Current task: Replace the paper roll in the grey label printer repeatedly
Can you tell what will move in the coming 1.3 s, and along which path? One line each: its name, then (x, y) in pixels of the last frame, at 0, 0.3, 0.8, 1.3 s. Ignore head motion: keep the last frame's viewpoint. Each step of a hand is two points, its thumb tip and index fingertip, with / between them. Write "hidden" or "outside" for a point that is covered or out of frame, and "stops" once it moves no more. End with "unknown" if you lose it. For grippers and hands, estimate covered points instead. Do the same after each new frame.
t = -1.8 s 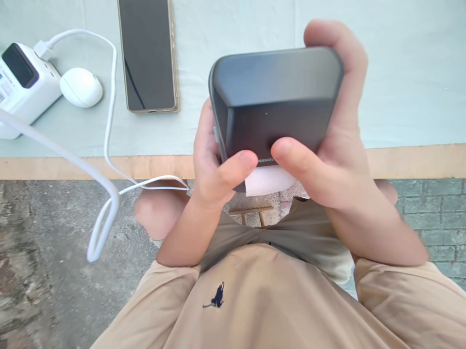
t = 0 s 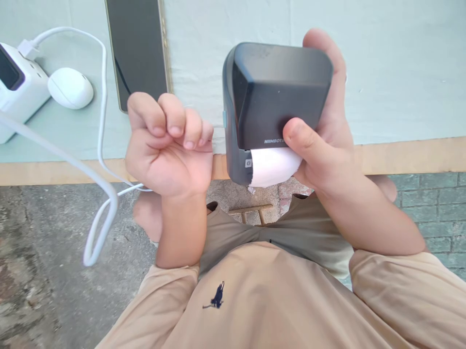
right hand: (285, 127)/(307, 40) (284, 129)/(309, 38) (281, 135)/(306, 40) (280, 139)/(306, 41)

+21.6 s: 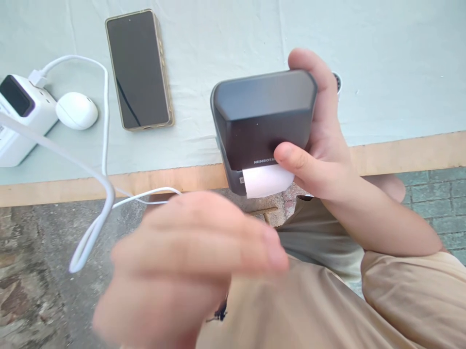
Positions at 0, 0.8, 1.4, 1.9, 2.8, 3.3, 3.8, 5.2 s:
right hand: (279, 149)/(289, 53) (275, 152)/(284, 59) (274, 153)/(285, 57) (274, 154)/(288, 56) (274, 153)/(289, 56) (275, 153)/(290, 55) (274, 153)/(287, 56) (273, 159)/(281, 50)

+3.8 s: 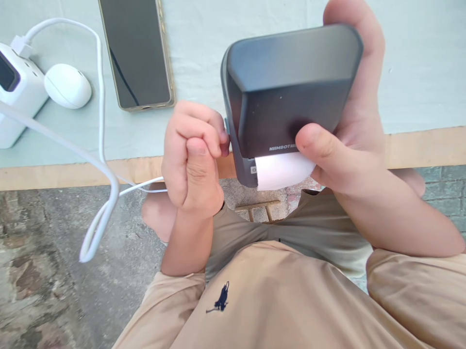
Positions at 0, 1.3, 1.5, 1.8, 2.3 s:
left hand: (199, 141)/(204, 180) (202, 133)/(239, 152) (204, 139)/(237, 155) (197, 137)/(233, 149) unknown
right hand: (299, 134)/(326, 2) (298, 141)/outside unknown

